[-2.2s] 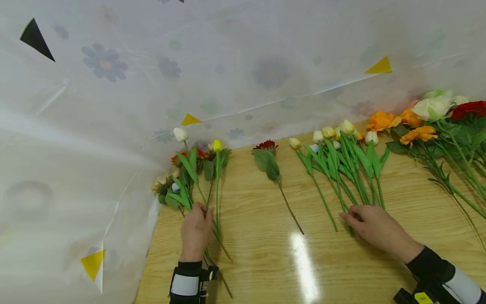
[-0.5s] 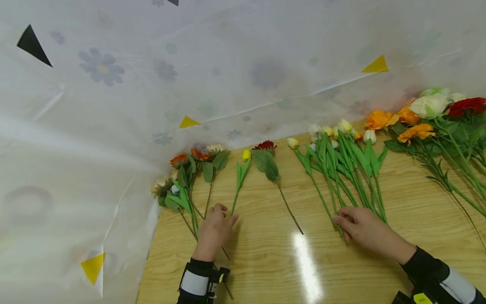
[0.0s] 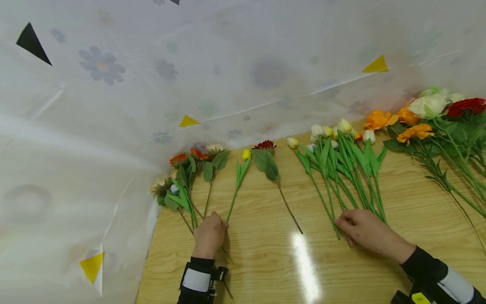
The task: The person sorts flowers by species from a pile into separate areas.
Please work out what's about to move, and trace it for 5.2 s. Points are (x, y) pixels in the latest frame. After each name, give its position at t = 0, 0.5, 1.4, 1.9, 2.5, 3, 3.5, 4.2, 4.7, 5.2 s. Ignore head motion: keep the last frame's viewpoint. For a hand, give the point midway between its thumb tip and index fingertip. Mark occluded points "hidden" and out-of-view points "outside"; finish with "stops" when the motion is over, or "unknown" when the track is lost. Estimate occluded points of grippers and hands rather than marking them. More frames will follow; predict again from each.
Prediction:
yellow tulip: (237, 190) (231, 190) (262, 171) (287, 174) (303, 178) (312, 180) stops
cream sunflower: (210, 191) (210, 191) (210, 191) (210, 191) (210, 191) (210, 191) (210, 191) (218, 192) (235, 184) (269, 184)
left hand: (226, 226) (232, 225) (282, 217) (303, 222) (260, 217) (240, 213) (206, 221) (223, 224) (254, 213) (286, 213)
right hand: (339, 228) (336, 227) (307, 238) (307, 244) (320, 231) (324, 230) (323, 239) (323, 243) (307, 241) (293, 247)

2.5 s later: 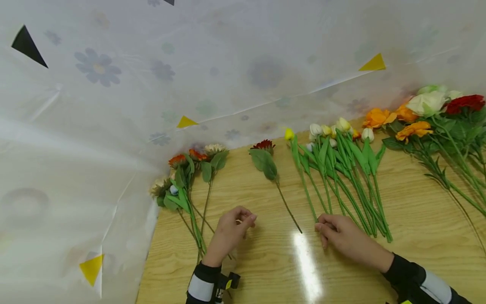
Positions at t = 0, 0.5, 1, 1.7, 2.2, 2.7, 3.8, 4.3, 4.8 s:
yellow tulip: (301, 177) (311, 180) stops
cream sunflower: (209, 191) (209, 191) (209, 191) (217, 192) (233, 184) (267, 184) (288, 192) (293, 193) (294, 192)
left hand: (259, 217) (239, 214) (205, 222) (222, 225) (253, 214) (284, 213) (228, 218) (207, 238) (201, 229)
right hand: (318, 230) (323, 230) (322, 239) (322, 243) (305, 241) (292, 247) (304, 242) (307, 246) (309, 250)

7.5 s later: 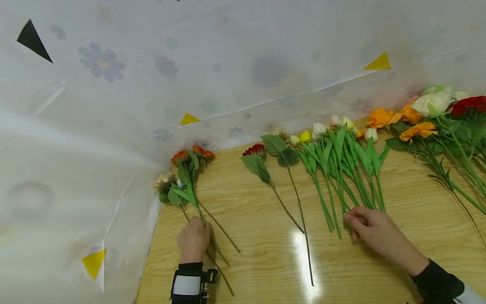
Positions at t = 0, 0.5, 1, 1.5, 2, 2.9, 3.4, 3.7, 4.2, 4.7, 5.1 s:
pale blue tulip: (197, 209) (197, 209) (193, 198) (258, 190) (295, 191) (337, 173) stops
orange sunflower: (195, 196) (195, 196) (195, 196) (195, 196) (195, 196) (195, 196) (194, 202) (195, 202) (193, 199) (214, 189) (253, 188)
left hand: (208, 229) (205, 231) (210, 217) (277, 219) (300, 219) (206, 218) (197, 230) (200, 232) (200, 224) (231, 211) (276, 215)
right hand: (346, 220) (343, 224) (341, 224) (308, 236) (316, 236) (342, 212) (341, 213) (340, 215) (339, 217) (324, 223) (294, 239)

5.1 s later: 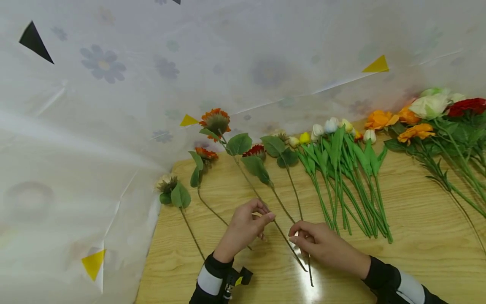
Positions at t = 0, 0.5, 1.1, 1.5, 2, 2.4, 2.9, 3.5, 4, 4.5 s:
orange sunflower: (253, 188) (280, 194) (280, 197) (281, 192) stops
cream sunflower: (185, 219) (185, 219) (185, 219) (185, 218) (189, 214) (215, 197) (256, 190) (279, 194) (286, 197) (288, 199)
left hand: (275, 215) (285, 218) (217, 225) (198, 244) (196, 233) (225, 208) (268, 202) (254, 206) (224, 229) (221, 231)
right hand: (293, 239) (297, 241) (298, 240) (298, 238) (301, 235) (295, 238) (282, 251) (291, 250) (304, 245) (309, 248)

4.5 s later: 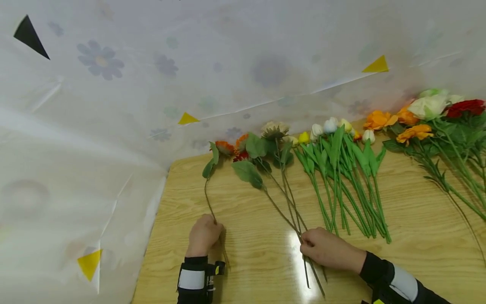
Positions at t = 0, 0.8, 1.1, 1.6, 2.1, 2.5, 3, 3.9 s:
cream sunflower: (291, 193) (291, 193) (291, 193) (291, 193) (291, 193) (291, 193) (291, 193) (263, 194)
orange sunflower: (285, 193) (285, 193) (285, 193) (285, 193) (285, 193) (285, 193) (285, 193) (255, 189)
cream sunflower: (287, 198) (294, 198) (294, 198) (294, 198) (294, 198) (294, 198) (294, 198) (262, 199)
orange sunflower: (207, 198) (211, 184) (234, 175) (276, 168) (276, 185) (250, 201) (250, 201) (225, 205)
dark red sunflower: (264, 189) (264, 189) (264, 189) (264, 189) (264, 189) (264, 189) (264, 189) (237, 196)
left hand: (219, 231) (223, 204) (252, 205) (289, 208) (278, 204) (278, 208) (299, 212) (267, 220)
right hand: (308, 248) (304, 247) (289, 233) (289, 238) (293, 236) (296, 241) (316, 245) (358, 235)

